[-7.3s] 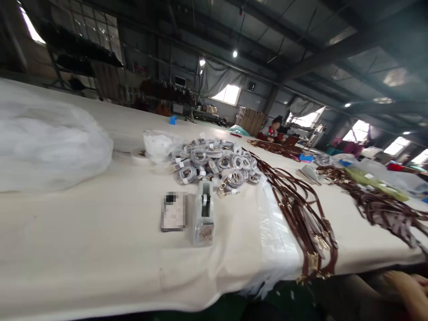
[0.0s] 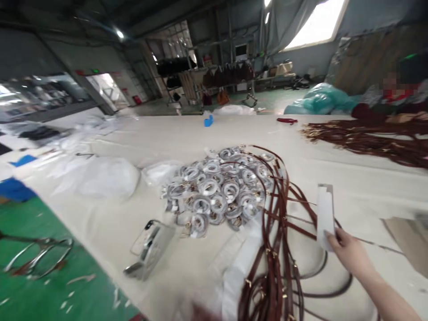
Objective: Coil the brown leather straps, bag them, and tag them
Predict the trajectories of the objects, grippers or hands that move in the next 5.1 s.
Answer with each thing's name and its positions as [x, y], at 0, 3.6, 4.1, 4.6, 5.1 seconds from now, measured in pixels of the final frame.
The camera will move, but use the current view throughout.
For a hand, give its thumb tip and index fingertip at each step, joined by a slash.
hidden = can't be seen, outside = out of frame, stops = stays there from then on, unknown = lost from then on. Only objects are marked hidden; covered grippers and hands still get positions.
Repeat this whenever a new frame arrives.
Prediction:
stack of white paper strips: [325, 217] [152, 279] [152, 284] stops
white paper band: hidden hidden hidden [158, 292] outside
right hand: [326, 235]/[325, 237] [149, 296]/[155, 290] [155, 294]/[158, 292] [154, 310]/[162, 300] outside

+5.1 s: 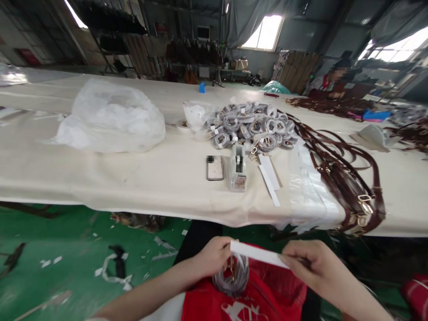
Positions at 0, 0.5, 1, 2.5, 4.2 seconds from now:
coiled strap in plastic sleeve: [231, 273] [232, 273] [232, 273] [246, 282] [235, 277]
white paper band: [259, 254] [256, 275] [257, 280] [256, 257] [242, 266]
left hand: [241, 241]/[237, 260] [242, 241]/[242, 259] [240, 242]/[237, 258] [251, 263]/[248, 275] [237, 262]/[242, 253]
right hand: [280, 252]/[287, 268] [275, 277]/[279, 294] [274, 282]/[278, 297] [249, 242]/[252, 254] [263, 285]/[236, 256]

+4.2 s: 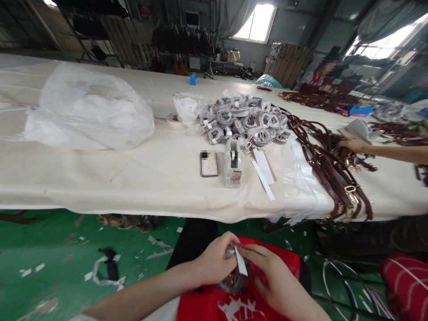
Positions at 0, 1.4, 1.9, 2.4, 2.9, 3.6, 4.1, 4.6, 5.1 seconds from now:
coiled strap in plastic sleeve: [233, 272] [223, 246] [224, 259] [223, 261] [224, 261] [220, 256] [229, 256] [235, 260] [240, 265]
white paper band: [240, 260] [217, 244] [226, 255] [225, 256] [224, 250] [219, 243] [226, 239] [226, 256] [236, 262]
left hand: [235, 257]/[240, 248] [225, 244]/[223, 246] [227, 244]/[229, 245] [226, 247]/[228, 245] [224, 261]/[226, 247] [224, 247]/[224, 238] [224, 244]/[229, 240] [222, 254]/[229, 233] [230, 258]/[239, 236]
right hand: [261, 278]/[234, 252] [238, 186]/[241, 193] [231, 264]/[235, 281] [226, 262]/[232, 283] [223, 264]/[228, 287] [230, 251]/[226, 240] [231, 252]/[231, 249] [261, 235]/[238, 241] [238, 240]/[239, 253]

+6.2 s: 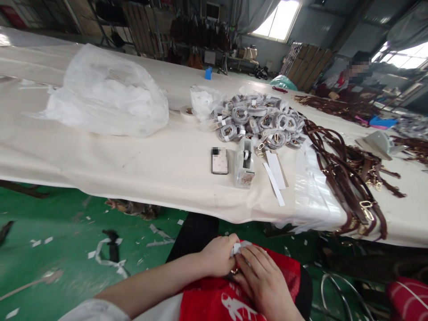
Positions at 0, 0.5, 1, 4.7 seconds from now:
left hand: [235, 258]/[238, 250] [233, 262]/[237, 253] [230, 266]/[235, 257] unknown
right hand: [239, 273]/[235, 256] [243, 275]/[235, 258] [242, 284]/[233, 258] [294, 199]/[296, 203]

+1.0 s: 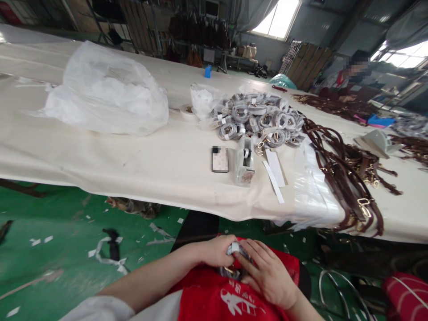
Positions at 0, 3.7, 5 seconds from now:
right hand: [243, 280]/[234, 255] [294, 197]/[295, 201] unknown

